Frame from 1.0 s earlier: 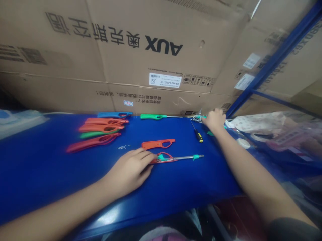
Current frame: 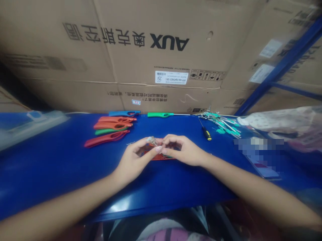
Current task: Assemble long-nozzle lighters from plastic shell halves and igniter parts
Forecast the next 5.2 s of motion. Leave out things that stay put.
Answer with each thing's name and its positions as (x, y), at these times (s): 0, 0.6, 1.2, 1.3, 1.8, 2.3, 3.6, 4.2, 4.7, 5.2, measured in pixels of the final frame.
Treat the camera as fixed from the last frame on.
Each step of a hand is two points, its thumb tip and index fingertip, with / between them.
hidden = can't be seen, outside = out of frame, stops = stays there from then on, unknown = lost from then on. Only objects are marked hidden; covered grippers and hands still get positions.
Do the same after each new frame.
clear lighter fuel tank: (156, 143) (153, 141) (156, 143) (157, 142) (152, 152) (153, 152) (158, 157) (159, 156) (160, 158) (161, 160)
red lighter shell half with igniter and nozzle: (161, 157) (165, 157) (164, 157) (165, 156) (163, 155) (163, 155) (164, 152) stops
left hand: (163, 148)/(163, 146) (158, 145)/(155, 150) (161, 144)/(158, 151) (162, 143)/(158, 152) (161, 153)/(152, 161) (160, 153)/(158, 157) (161, 162)/(161, 160) (160, 159)/(165, 160) (161, 162)/(166, 163) (162, 164)/(168, 163)
right hand: (161, 151)/(163, 151) (172, 162)/(169, 158) (171, 160)/(168, 159) (170, 160)/(168, 159) (168, 159)/(170, 159) (168, 158)/(169, 159) (165, 159)/(167, 159) (166, 156)/(169, 157) (166, 157)/(170, 159) (164, 160)/(172, 161)

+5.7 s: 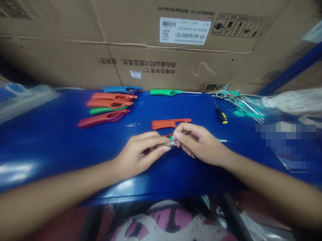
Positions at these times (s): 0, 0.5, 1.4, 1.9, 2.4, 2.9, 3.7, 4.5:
clear lighter fuel tank: (164, 145) (161, 144) (156, 132) (159, 137) (159, 138) (160, 139) (161, 142) (161, 143)
left hand: (166, 149)/(173, 144) (167, 149)/(168, 143) (161, 132)/(162, 132) (166, 139)/(168, 137) (166, 140)/(169, 137) (167, 141)/(171, 139) (168, 143)/(171, 141) (168, 149)/(171, 139)
right hand: (172, 135)/(178, 142) (175, 147)/(176, 148) (174, 146)/(176, 146) (173, 143)/(177, 141) (174, 141)/(176, 143) (174, 140)/(176, 143) (173, 142)/(174, 145) (176, 145)/(178, 148)

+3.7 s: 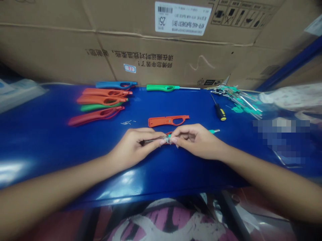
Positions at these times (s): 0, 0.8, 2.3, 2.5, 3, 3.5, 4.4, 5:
clear lighter fuel tank: (157, 141) (158, 142) (156, 142) (157, 142) (156, 142) (155, 139) (152, 142) (151, 142)
red lighter shell half with igniter and nozzle: (167, 137) (167, 140) (167, 144) (168, 144) (167, 144) (166, 144) (164, 143) (163, 143)
left hand: (165, 142)/(169, 139) (165, 147)/(168, 137) (164, 145)/(168, 140) (164, 144)/(169, 140) (164, 143)/(170, 140) (163, 144)/(167, 135) (156, 144)/(159, 142) (155, 145)/(155, 142)
right hand: (170, 140)/(172, 143) (174, 143)/(175, 146) (172, 141)/(173, 142) (172, 141)/(173, 142) (172, 141)/(173, 143) (173, 140)/(169, 140) (176, 153)/(163, 141) (176, 154)/(162, 142)

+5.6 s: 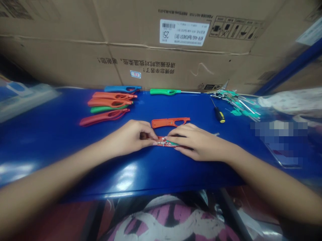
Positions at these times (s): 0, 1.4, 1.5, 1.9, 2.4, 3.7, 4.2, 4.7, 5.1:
clear lighter fuel tank: (155, 141) (157, 143) (157, 143) (157, 143) (157, 143) (156, 139) (161, 139) (162, 138) (163, 136)
left hand: (158, 143)/(160, 142) (160, 144)/(161, 144) (160, 144)/(161, 144) (161, 144)/(161, 143) (160, 144)/(160, 144) (158, 140)/(160, 141) (162, 141)/(167, 137) stops
right hand: (177, 149)/(167, 143) (177, 147)/(166, 143) (177, 147)/(167, 143) (178, 148)/(167, 145) (178, 151)/(168, 144) (175, 145)/(167, 139) (174, 142)/(173, 139) (174, 143)/(175, 136) (174, 143)/(177, 139)

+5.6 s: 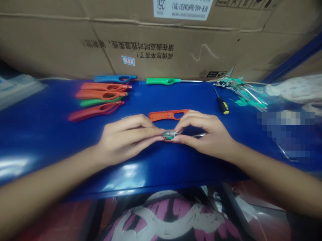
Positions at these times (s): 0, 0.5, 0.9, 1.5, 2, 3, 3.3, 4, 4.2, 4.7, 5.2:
clear lighter fuel tank: (163, 134) (163, 133) (163, 135) (162, 132) (154, 137) (152, 138) (152, 140) (154, 135) (154, 134) hidden hidden
red lighter shell half with igniter and nozzle: (167, 139) (167, 139) (167, 139) (166, 139) (164, 139) (164, 138) (164, 140) (165, 133) (166, 133) stops
left hand: (160, 139)/(170, 134) (159, 137)/(169, 133) (160, 139)/(171, 135) (159, 135)/(167, 131) (157, 139)/(164, 135) (155, 142)/(160, 139) (158, 143)/(161, 142) (157, 137)/(161, 134) (157, 138)/(157, 130) (161, 140)/(170, 136) (160, 138)/(171, 136)
right hand: (174, 139)/(178, 134) (175, 137)/(178, 133) (176, 139)/(176, 137) (174, 141)/(175, 128) (178, 140)/(173, 134) (177, 142)/(170, 133) (174, 142)/(167, 138) (177, 133)/(177, 133) (177, 132)/(178, 131) (186, 133)/(184, 135) (193, 129)/(191, 131)

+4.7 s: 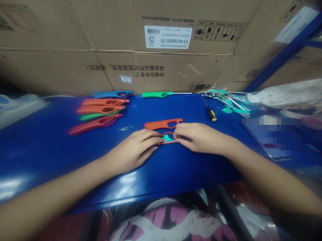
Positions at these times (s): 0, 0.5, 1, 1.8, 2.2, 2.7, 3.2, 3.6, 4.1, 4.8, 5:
orange-red lighter cover half: (163, 124) (163, 124) (163, 124) (163, 124) (163, 124) (163, 124) (162, 125) (164, 120) (161, 137) stops
left hand: (156, 147)/(164, 143) (155, 146)/(165, 143) (156, 145)/(165, 143) (156, 146)/(164, 143) (156, 145)/(165, 143) (155, 145)/(167, 143) (156, 146)/(168, 144) (148, 134)/(154, 121) (153, 146)/(157, 136) (151, 147)/(156, 141) (151, 146)/(155, 141)
right hand: (178, 140)/(177, 142) (184, 136)/(183, 138) (182, 138)/(184, 139) (181, 137)/(182, 143) (178, 140)/(184, 139) (172, 140)/(173, 141) (178, 128)/(173, 127) (177, 120)/(177, 120) (171, 143)/(164, 131) (170, 145)/(164, 137) (169, 145)/(164, 136)

